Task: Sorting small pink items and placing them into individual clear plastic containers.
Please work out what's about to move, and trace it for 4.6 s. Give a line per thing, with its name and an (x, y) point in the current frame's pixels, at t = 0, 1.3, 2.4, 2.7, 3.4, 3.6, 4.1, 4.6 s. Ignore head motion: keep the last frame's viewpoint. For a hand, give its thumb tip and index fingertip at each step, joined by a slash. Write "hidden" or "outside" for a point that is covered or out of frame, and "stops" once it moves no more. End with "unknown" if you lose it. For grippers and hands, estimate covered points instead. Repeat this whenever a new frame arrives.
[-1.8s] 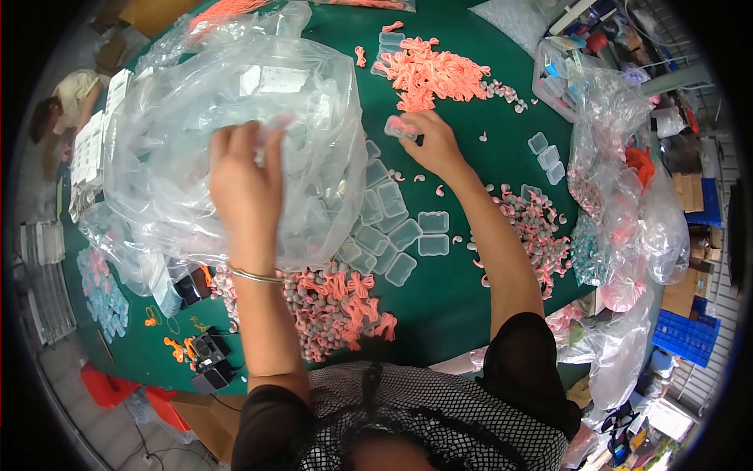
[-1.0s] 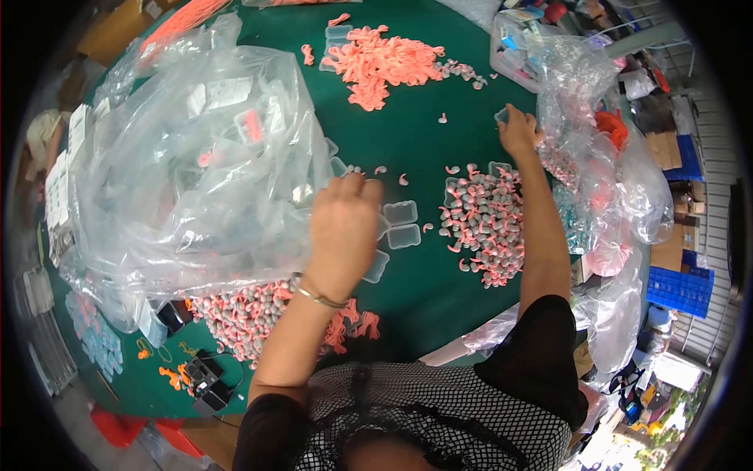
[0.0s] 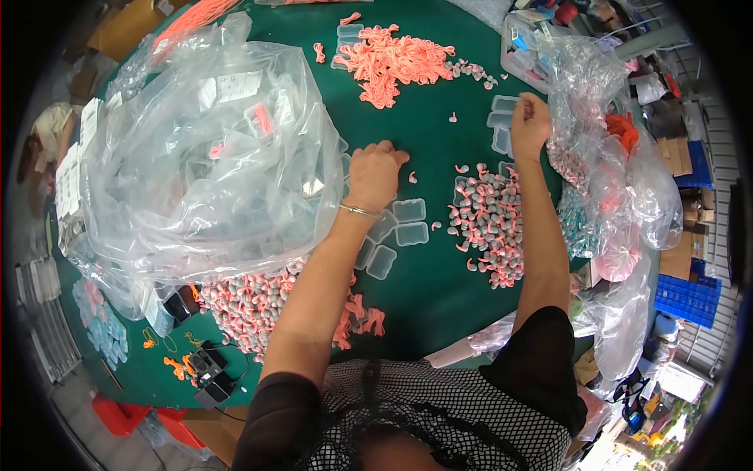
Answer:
clear plastic case: (504, 112) (415, 145) (408, 144) (408, 144) (412, 156) (415, 147) (311, 122) (208, 137)
pink cord bundle: hidden hidden (421, 125) (411, 151) (413, 157) hidden hidden hidden
pink and grey earplug: (453, 117) (425, 147) (407, 155) hidden hidden hidden hidden hidden
left hand: (392, 164)/(399, 156) (408, 157)/(410, 150) (405, 170)/(402, 145) (406, 169)/(402, 143) (406, 159)/(404, 139) (409, 155)/(407, 141) (303, 140)/(289, 134) (313, 165)/(308, 144)
right hand: (519, 102)/(521, 95) (435, 157)/(433, 151) (433, 129)/(430, 122) (426, 151)/(420, 143) (421, 167)/(414, 146) (421, 157)/(414, 138) (429, 124)/(420, 117) (501, 145)/(500, 126)

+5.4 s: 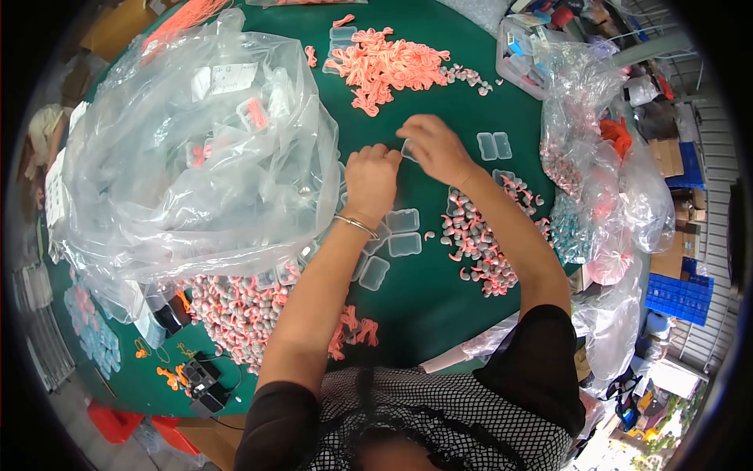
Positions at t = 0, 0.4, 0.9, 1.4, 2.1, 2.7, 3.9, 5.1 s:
clear plastic case: (411, 150) (427, 141) (427, 145) (428, 142) (420, 142) (412, 151) (409, 151) (233, 100)
clear plastic case: (494, 146) (494, 146) (494, 146) (494, 146) (494, 146) (494, 146) (494, 146) (424, 144)
pink cord bundle: hidden hidden hidden hidden (375, 105) (375, 106) (410, 153) (235, 103)
left hand: (392, 165)/(393, 164) (393, 166)/(395, 161) (411, 159)/(410, 153) (414, 151)/(415, 144) (411, 166)/(413, 147) (404, 170)/(402, 144) (404, 167)/(403, 135) (359, 173)/(373, 157)
right hand: (413, 145)/(405, 134) (487, 91)/(489, 88) (477, 116)/(479, 112) (444, 144)/(444, 137) (429, 165)/(426, 160) (378, 116)/(383, 105) (426, 150)/(421, 134) (432, 151)/(422, 144)

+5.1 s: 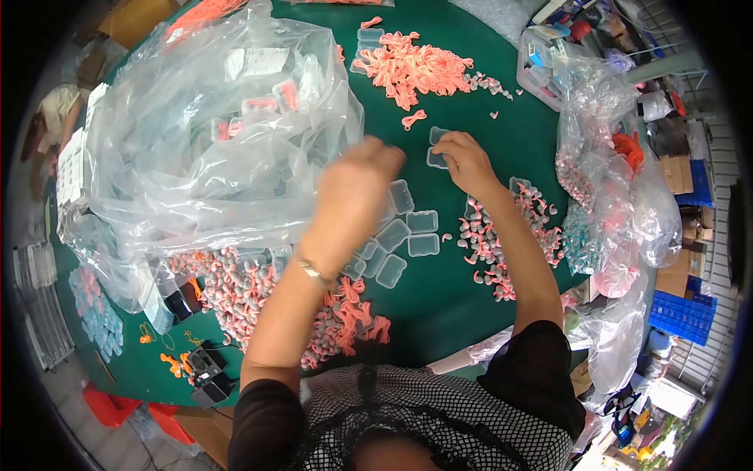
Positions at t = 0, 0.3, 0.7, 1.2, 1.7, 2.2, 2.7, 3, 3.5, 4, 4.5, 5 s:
clear plastic case: (440, 148) (433, 152) (437, 153) (437, 153) (436, 152) (435, 151) (433, 152) (432, 151) (435, 161) (436, 155) (228, 115) (220, 123)
pink cord bundle: (413, 119) (413, 119) (413, 119) (413, 119) (413, 119) (411, 119) (439, 149) (430, 159) (433, 160) (368, 142) (292, 129) (221, 123)
pink and grey earplug: (493, 114) (493, 114) (493, 114) (488, 118) (443, 157) (435, 162) (432, 164) hidden hidden hidden hidden hidden
left hand: (379, 172)/(394, 158) (381, 167)/(381, 162) (377, 166)/(383, 165) (395, 162)/(397, 157) (430, 162)/(427, 155) (426, 173)/(424, 146) (428, 176)/(425, 152) (429, 177)/(424, 152) (430, 173)/(428, 146) (433, 154)/(422, 153) (231, 124)/(226, 119) (359, 187)/(364, 171)
right hand: (447, 156)/(438, 149) (447, 154)/(438, 145) (492, 117)/(493, 110) (488, 121)/(487, 116) (450, 164)/(448, 154) (429, 119)/(423, 112) (447, 149)/(448, 145) (443, 158)/(440, 153) (449, 159)/(446, 145) (434, 167)/(431, 150) (470, 100)/(469, 93) (395, 183)/(389, 172)

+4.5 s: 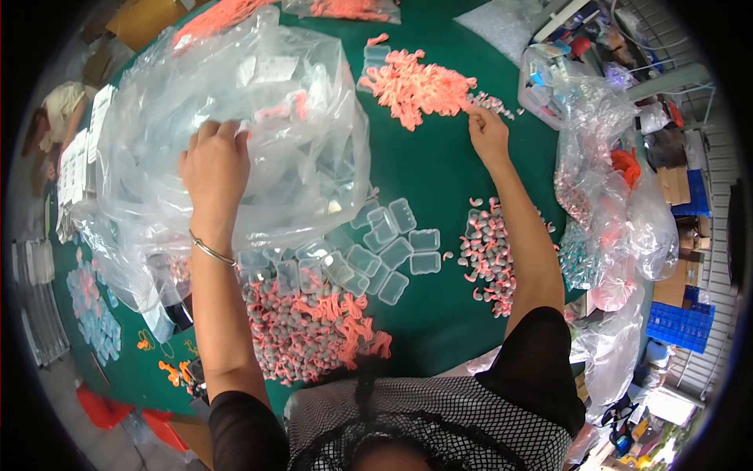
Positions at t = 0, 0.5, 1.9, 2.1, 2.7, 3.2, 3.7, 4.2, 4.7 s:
clear plastic case: (393, 220) (397, 222) (424, 166) (422, 160) (417, 160) (416, 162) (418, 163) (422, 161) (424, 164)
pink cord bundle: (301, 146) (229, 136) stops
pink and grey earplug: hidden hidden hidden hidden hidden hidden (486, 106) (461, 150) (427, 180)
left hand: (239, 139)/(233, 134) (363, 205)/(369, 190) (411, 182)/(409, 179) (405, 179)/(403, 177) (404, 172)/(401, 169) (409, 171)/(408, 169) (411, 175)/(409, 172) (420, 185)/(415, 171) (423, 186)/(420, 175)
right hand: (471, 119)/(470, 112) (397, 201)/(392, 190) (439, 166)/(440, 155) (436, 161)/(438, 150) (432, 161)/(436, 148) (441, 152)/(443, 145) (487, 107)/(489, 104) (461, 153)/(462, 146) (440, 179)/(433, 174)

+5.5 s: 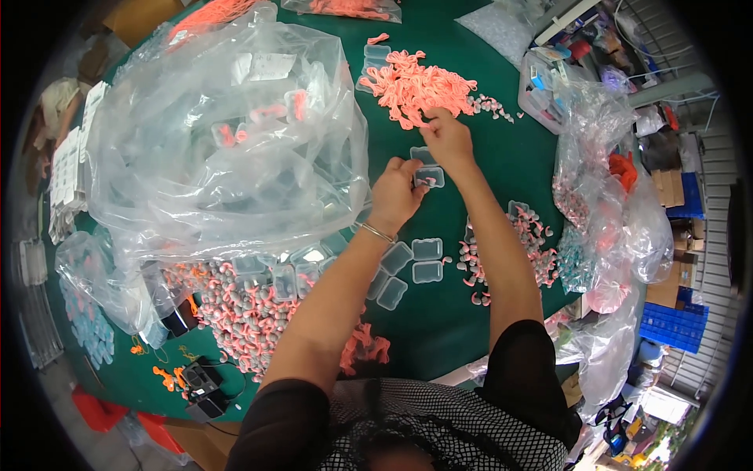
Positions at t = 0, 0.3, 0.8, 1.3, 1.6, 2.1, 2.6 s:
clear plastic case: (427, 167) (429, 166) (429, 167) (435, 171) (441, 191) (235, 130) (221, 136)
pink cord bundle: (420, 120) (433, 170) (431, 174) (434, 173) (388, 161) (302, 144) (222, 135)
left hand: (424, 190)/(420, 166) (425, 188)/(421, 164) (426, 188)/(421, 162) (427, 177)/(425, 162) (438, 186)/(428, 180) (265, 133)/(257, 122) (337, 177)/(332, 132)
right hand: (420, 130)/(429, 117) (442, 170)/(442, 167) (441, 160)/(437, 145) (438, 176)/(434, 165) (444, 185)/(436, 178) (456, 148)/(454, 142) (363, 88)/(369, 61)

